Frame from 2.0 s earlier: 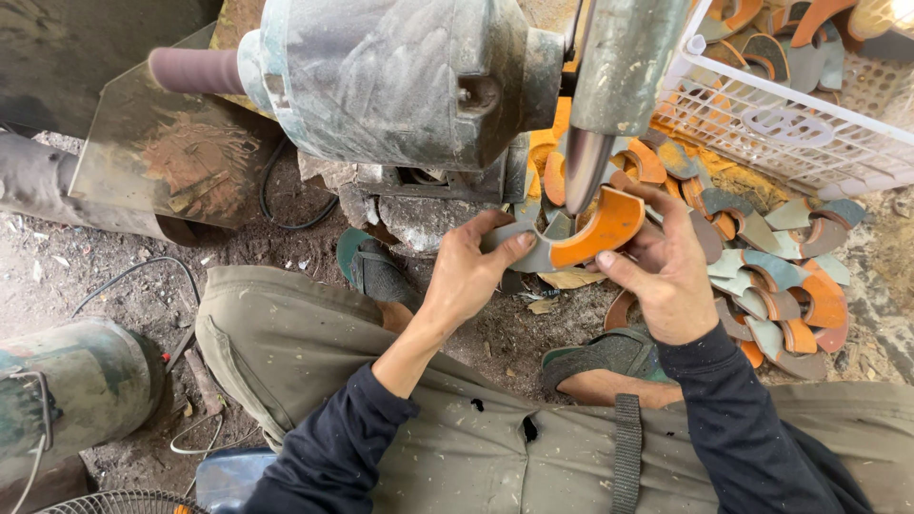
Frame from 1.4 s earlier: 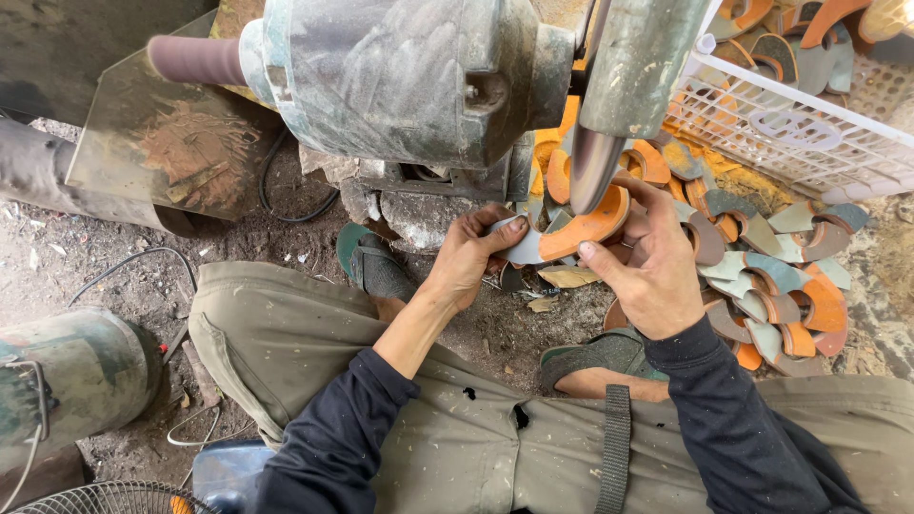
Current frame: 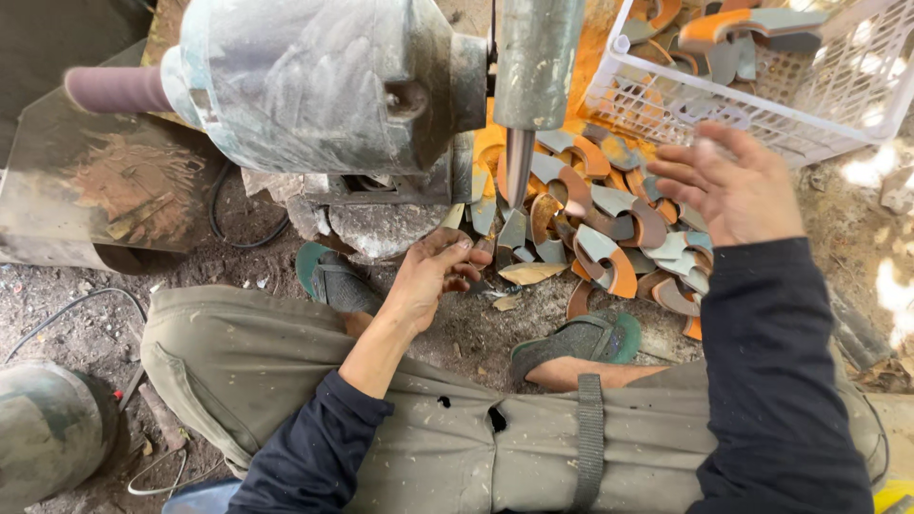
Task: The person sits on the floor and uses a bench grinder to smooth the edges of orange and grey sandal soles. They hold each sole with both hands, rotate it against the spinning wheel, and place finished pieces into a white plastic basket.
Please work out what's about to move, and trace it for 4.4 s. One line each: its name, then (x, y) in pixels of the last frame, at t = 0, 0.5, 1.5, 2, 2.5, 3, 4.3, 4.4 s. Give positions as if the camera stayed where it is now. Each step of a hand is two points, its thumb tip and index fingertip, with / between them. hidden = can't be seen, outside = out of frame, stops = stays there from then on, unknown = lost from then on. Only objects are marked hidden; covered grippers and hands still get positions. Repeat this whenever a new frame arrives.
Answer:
orange and grey curved sole piece: (743, 24) (717, 56) stops
orange and grey curved sole piece: (608, 258) (608, 247) (571, 241) (568, 239) (578, 233) (573, 240) (744, 272) (746, 270)
left hand: (463, 243)/(468, 243) (495, 241)/(500, 246) (559, 296)/(562, 291) (594, 275)/(603, 272) (599, 263)/(604, 260) (594, 276)/(606, 271) (732, 278)/(716, 265) (733, 275)/(714, 263)
right hand: (706, 147)/(694, 136) (607, 276)/(639, 260) (593, 218)/(575, 194) (544, 207)/(533, 183) (548, 191)/(536, 171) (544, 205)/(532, 184) (767, 285)/(772, 288) (761, 284)/(762, 280)

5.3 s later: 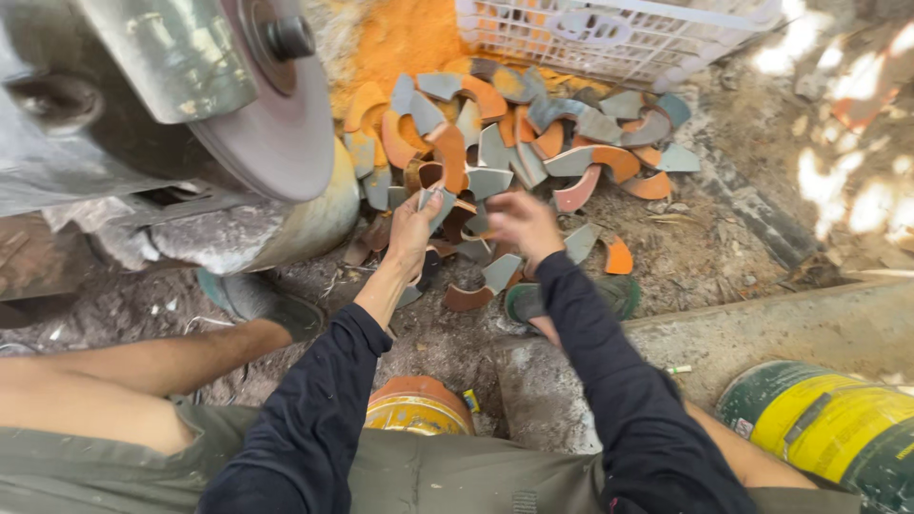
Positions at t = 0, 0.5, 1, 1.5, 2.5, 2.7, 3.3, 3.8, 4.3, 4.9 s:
orange and grey curved sole piece: (447, 174) (399, 190) (388, 214) (391, 247) (322, 244) (323, 238) (327, 214) (319, 243) (294, 254) (310, 225)
brown and grey curved sole piece: (574, 248) (541, 238) (451, 276) hidden hidden hidden hidden hidden hidden hidden
left hand: (439, 192)/(451, 189) (396, 207)/(400, 218) (388, 230)/(402, 231) (385, 261)/(403, 266) (360, 281)/(392, 279) (359, 274)/(388, 261) (355, 247)/(388, 241) (349, 278)/(380, 268) (356, 300)/(304, 252) (385, 242)/(362, 222)
right hand: (498, 218)/(498, 203) (554, 241)/(581, 215) (474, 214)/(480, 210) (403, 187)/(409, 195) (243, 211)/(242, 178) (242, 209)/(247, 187) (253, 173)/(255, 163) (247, 202)/(251, 181) (255, 243)/(252, 187) (267, 237)/(256, 188)

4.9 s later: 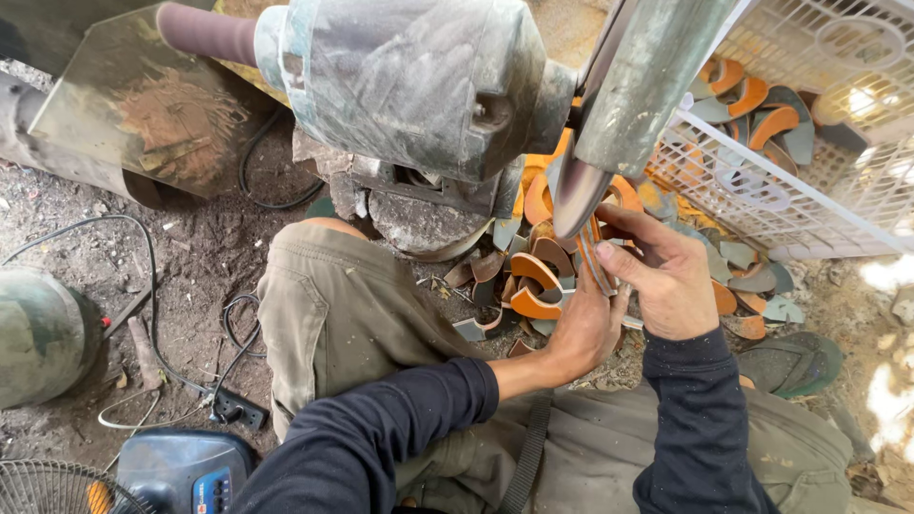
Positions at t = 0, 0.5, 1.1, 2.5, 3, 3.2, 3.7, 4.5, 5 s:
orange and grey curved sole piece: (594, 251) (597, 253) (602, 254) (588, 255) (584, 248) (582, 247) (585, 239) (589, 225) (621, 235)
left hand: (628, 289)/(603, 263) (637, 291)/(623, 265) (642, 301)/(626, 285) (605, 308)/(596, 317) (596, 300)/(590, 305) (595, 296)/(589, 303) (595, 286)/(586, 297) (595, 271)/(588, 292) (589, 294)/(569, 262)
right hand: (605, 252)/(604, 212) (605, 240)/(598, 204) (610, 230)/(603, 200) (607, 220)/(609, 186) (606, 212)/(613, 179) (606, 208)/(611, 179) (610, 197)/(616, 174) (617, 180)/(623, 159) (676, 191)/(654, 173)

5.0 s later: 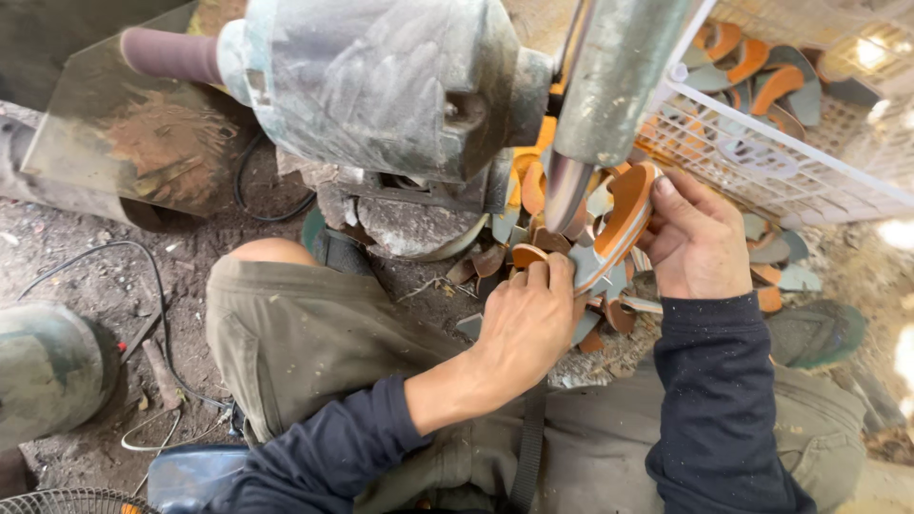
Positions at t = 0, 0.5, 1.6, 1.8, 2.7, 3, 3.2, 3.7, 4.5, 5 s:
orange and grey curved sole piece: (614, 233) (645, 275) (685, 304) (697, 311) (701, 321) (849, 304) (706, 316) (657, 274) (661, 229) (617, 216)
right hand: (671, 182)/(646, 163) (732, 220)/(707, 185) (782, 260)/(750, 219) (796, 269)/(766, 225) (801, 274)/(780, 233) outside (801, 276)/(778, 232) (698, 249)/(720, 220) (696, 227)/(668, 224) (670, 204)/(647, 211)

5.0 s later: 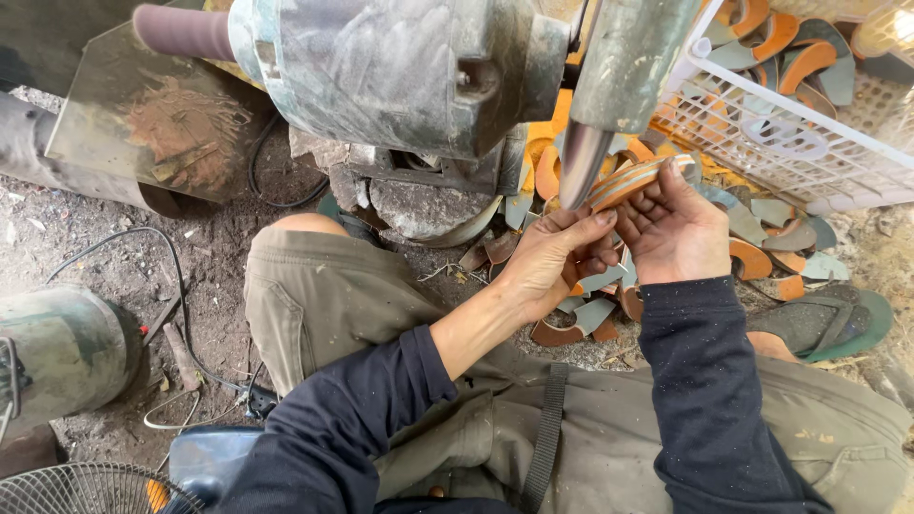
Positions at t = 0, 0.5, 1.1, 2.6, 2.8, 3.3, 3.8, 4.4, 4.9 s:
orange and grey curved sole piece: (626, 181) (627, 163) (628, 150) (602, 186) (600, 189) (599, 198) (596, 209) (620, 251) (596, 221)
left hand: (601, 219)/(608, 225) (600, 206)/(604, 208) (602, 200)/(610, 204) (616, 212)/(628, 213) (616, 215)/(630, 216) (617, 228)/(630, 229) (617, 244)/(628, 244) (564, 273)/(556, 211) (556, 259)/(547, 241)
right hand: (680, 167)/(656, 176) (670, 153)/(642, 158) (662, 133)/(645, 146) (615, 144)/(614, 129) (609, 149)/(608, 134) (599, 165)/(600, 149) (594, 187)/(602, 177) (666, 195)/(621, 233) (644, 219)/(643, 179)

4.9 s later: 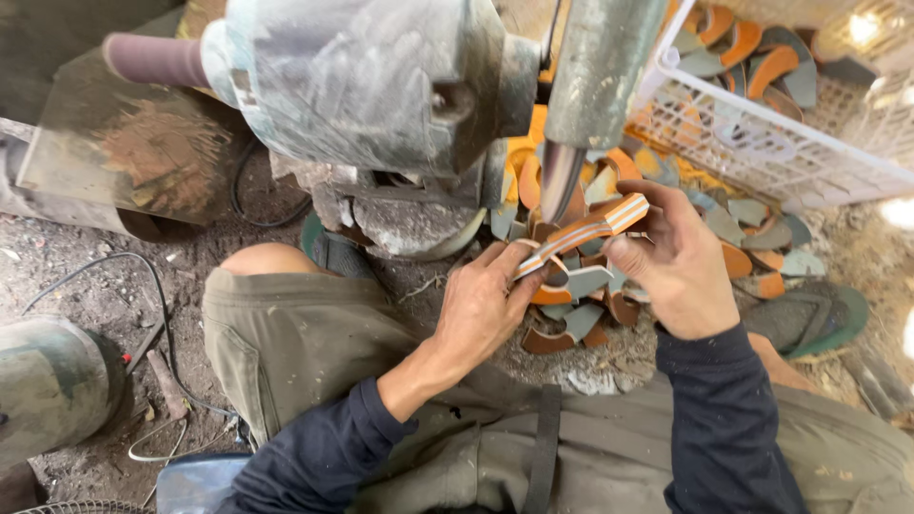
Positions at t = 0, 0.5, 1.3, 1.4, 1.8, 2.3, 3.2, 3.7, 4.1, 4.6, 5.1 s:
orange and grey curved sole piece: (580, 234) (576, 212) (578, 205) (578, 205) (577, 206) (573, 205) (571, 209) (565, 215) (559, 223) (550, 230) (556, 230)
left hand: (542, 273)/(533, 255) (543, 251)/(532, 240) (546, 244)/(537, 227) (545, 243)/(538, 229) (543, 243)/(533, 233) (540, 242)/(523, 236) (538, 241)/(516, 250) (534, 243)/(513, 246) (530, 247)/(510, 247) (522, 253)/(503, 252) (522, 286)/(514, 244)
right hand: (626, 232)/(624, 192) (594, 219)/(637, 154) (597, 210)/(637, 149) (596, 209)/(636, 148) (593, 209)/(632, 150) (588, 209)/(623, 151) (582, 215)/(615, 159) (578, 218)/(608, 167) (569, 223)/(595, 176) (562, 234)/(587, 189) (576, 248)/(591, 204)

